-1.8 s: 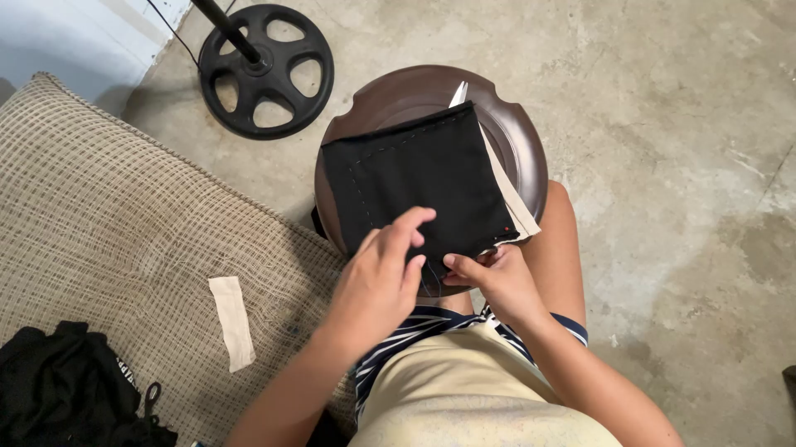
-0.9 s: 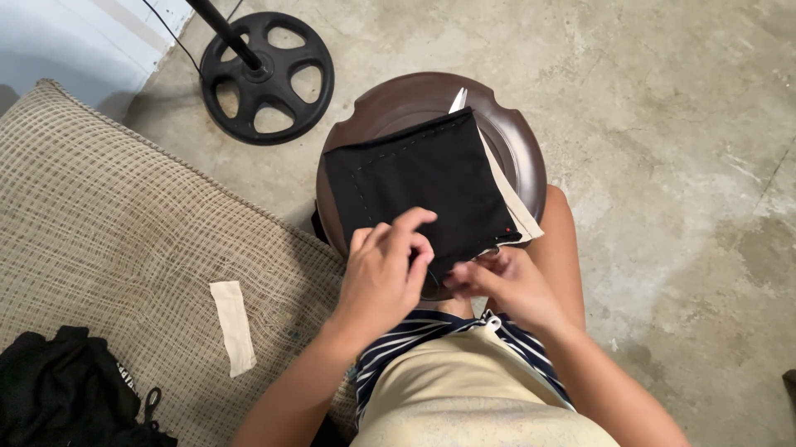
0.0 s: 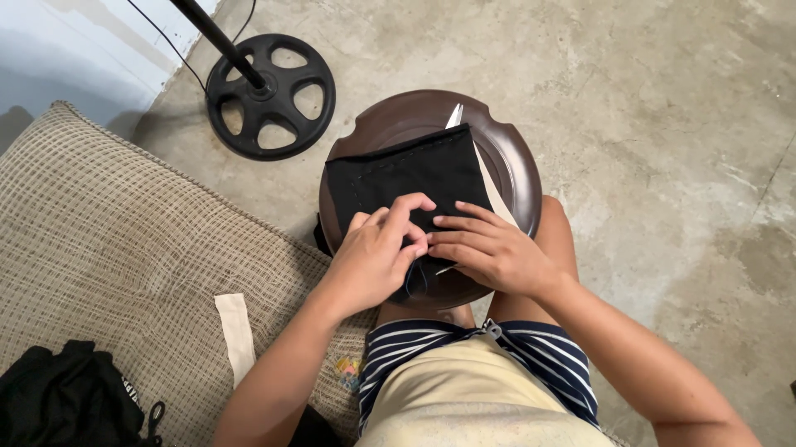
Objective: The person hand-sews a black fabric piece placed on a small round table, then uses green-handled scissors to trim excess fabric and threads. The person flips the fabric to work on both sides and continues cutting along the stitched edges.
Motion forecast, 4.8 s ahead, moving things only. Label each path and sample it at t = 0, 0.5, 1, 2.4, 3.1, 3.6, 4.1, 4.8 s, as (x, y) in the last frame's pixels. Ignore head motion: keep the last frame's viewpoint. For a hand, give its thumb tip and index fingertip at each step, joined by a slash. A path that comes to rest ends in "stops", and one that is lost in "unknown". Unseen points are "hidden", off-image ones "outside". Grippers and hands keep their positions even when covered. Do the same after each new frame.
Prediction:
sewing needle with blue thread: (418, 268) hidden hidden (421, 215) (424, 218) (429, 233) hidden hidden
left hand: (418, 249)/(430, 206) (409, 271)/(382, 216) (386, 203)/(383, 197) (422, 222)/(421, 213) (419, 224)/(420, 219) (425, 236)/(424, 233) (429, 255)/(429, 248) (401, 281)/(389, 267)
right hand: (451, 261)/(435, 246) (437, 229)/(431, 220) (434, 211)/(426, 215) (439, 217)/(442, 221) (440, 215)/(438, 210) (447, 236)/(449, 220) (443, 253)/(443, 247) (442, 265)/(439, 255)

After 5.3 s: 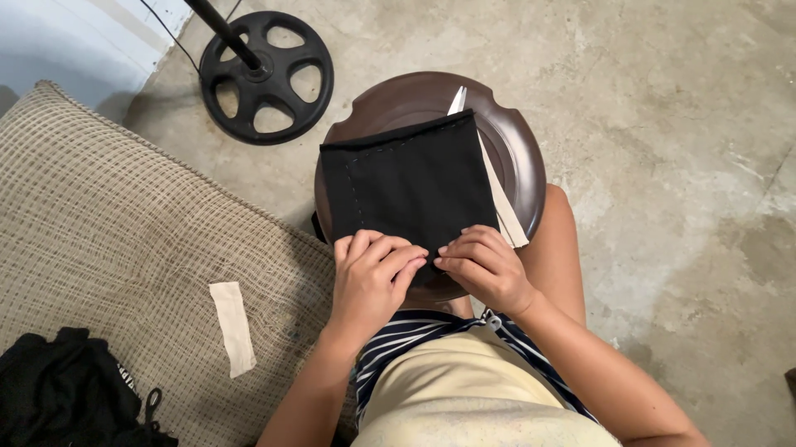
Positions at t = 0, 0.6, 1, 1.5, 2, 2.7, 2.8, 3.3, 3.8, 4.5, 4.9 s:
black fabric piece with cream lining: (412, 190) (417, 187) (414, 186) (411, 186) (421, 191) (418, 148) (419, 131) (427, 192) (425, 174) (429, 163) (428, 162)
sewing needle with blue thread: (429, 257) (411, 253) (417, 268) (392, 263) (364, 185) (314, 46) (314, 37) (372, 264) (400, 251) (403, 244) (403, 243)
left hand: (423, 260)/(422, 252) (395, 248)/(393, 246) (386, 263)/(392, 258) (368, 238)/(372, 234) (363, 151)/(357, 140) (294, 17)/(289, 11) (294, 4)/outside (340, 258)/(339, 254) (393, 255)/(391, 249) (401, 253)/(396, 247) (401, 252)/(396, 248)
right hand: (441, 267)/(440, 258) (440, 263)/(441, 257) (449, 269)/(435, 252) (446, 263)/(431, 246) (436, 198)/(428, 203) (502, 116)/(502, 100) (505, 96)/(503, 68) (482, 288)/(470, 262) (428, 265)/(415, 242) (430, 270)/(413, 240) (430, 272)/(413, 242)

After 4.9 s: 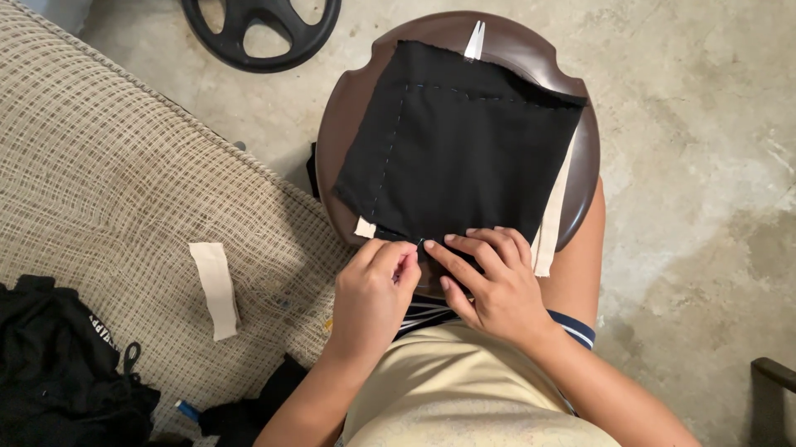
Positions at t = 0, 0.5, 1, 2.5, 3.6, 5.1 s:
sewing needle with blue thread: (419, 245) (419, 244) (419, 244) (427, 246) (425, 249) (442, 240)
left hand: (415, 255)/(410, 249) (413, 254)/(408, 250) (411, 251)/(410, 245) (417, 247)/(400, 258) (408, 256)/(394, 239) (433, 246)/(430, 238)
right hand: (445, 280)/(431, 245) (446, 280)/(430, 245) (445, 279)/(431, 245) (444, 275)/(433, 254) (433, 231)/(431, 228) (463, 250)/(460, 225)

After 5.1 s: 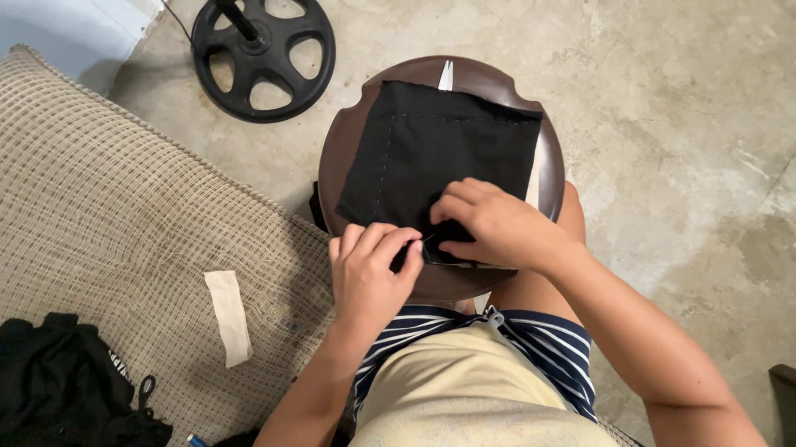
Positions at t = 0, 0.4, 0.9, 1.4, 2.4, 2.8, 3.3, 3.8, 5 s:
sewing needle with blue thread: (427, 237) (435, 242) (436, 235) (429, 242) (470, 238) (495, 236) (507, 237) (511, 238) (422, 206)
left hand: (419, 243)/(416, 237) (426, 238)/(420, 239) (431, 238)/(428, 237) (399, 225)/(405, 215) (411, 240)/(418, 227) (413, 241)/(418, 228) (413, 242)/(422, 232) (410, 251)/(424, 243) (419, 213)/(418, 197)
right hand: (448, 246)/(443, 223) (451, 239)/(438, 215) (446, 243)/(440, 228) (446, 250)/(442, 235) (502, 247)/(494, 236) (532, 239)/(523, 229) (541, 241)/(535, 228) (544, 243)/(542, 231) (448, 211)/(432, 200)

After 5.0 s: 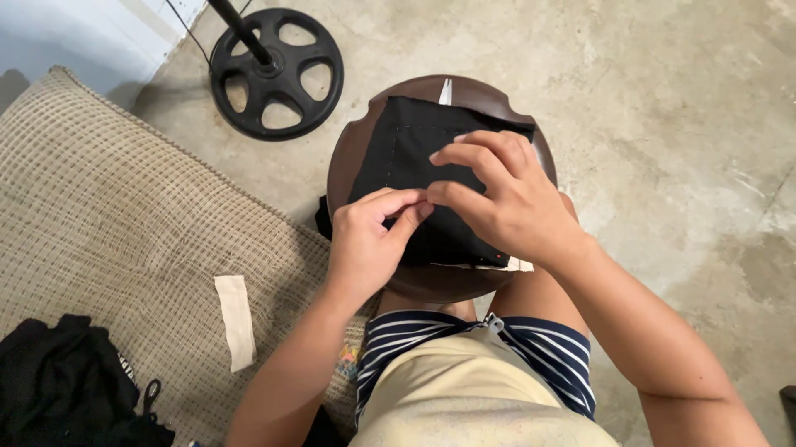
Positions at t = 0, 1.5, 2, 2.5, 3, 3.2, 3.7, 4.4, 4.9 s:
sewing needle with blue thread: (427, 199) (422, 245) (427, 240) (433, 238) (426, 239) (420, 240) (404, 244) (410, 241) (408, 234)
left hand: (424, 206)/(423, 192) (412, 246)/(411, 239) (415, 249)/(419, 239) (426, 239)/(427, 234) (417, 230)/(413, 229) (408, 234)/(406, 231) (388, 233)/(385, 232) (394, 223)/(392, 220) (394, 217)/(390, 214)
right hand: (451, 203)/(436, 191) (435, 233)/(434, 228) (440, 228)/(440, 219) (446, 250)/(441, 239) (457, 245)/(446, 239) (456, 244)/(446, 240) (459, 252)/(445, 244) (450, 252)/(443, 243) (443, 248)/(443, 242)

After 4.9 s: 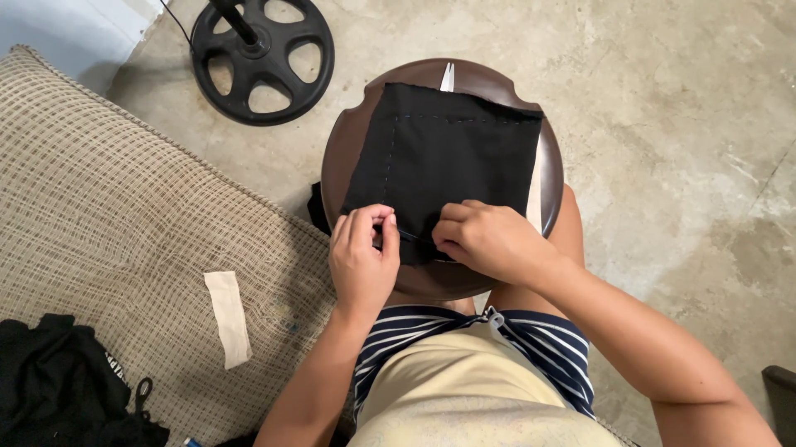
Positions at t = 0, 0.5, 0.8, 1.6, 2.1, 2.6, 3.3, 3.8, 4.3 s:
sewing needle with blue thread: (408, 233) (407, 233) (401, 234) (399, 237) (396, 234) (371, 232) (443, 204) (430, 221) (430, 243)
left hand: (392, 217)/(389, 213) (389, 218)/(385, 213) (380, 219)/(376, 216) (380, 223)/(377, 221) (376, 218)/(371, 215) (336, 217)/(332, 214) (448, 177)/(447, 169) (420, 208)/(416, 203) (418, 242)/(417, 237)
right hand: (444, 248)/(443, 241) (475, 264)/(446, 242) (497, 291)/(444, 247) (467, 265)/(434, 239) (477, 276)/(438, 243) (461, 276)/(442, 245) (467, 239)/(440, 226) (465, 256)/(453, 247) (446, 220)/(445, 229)

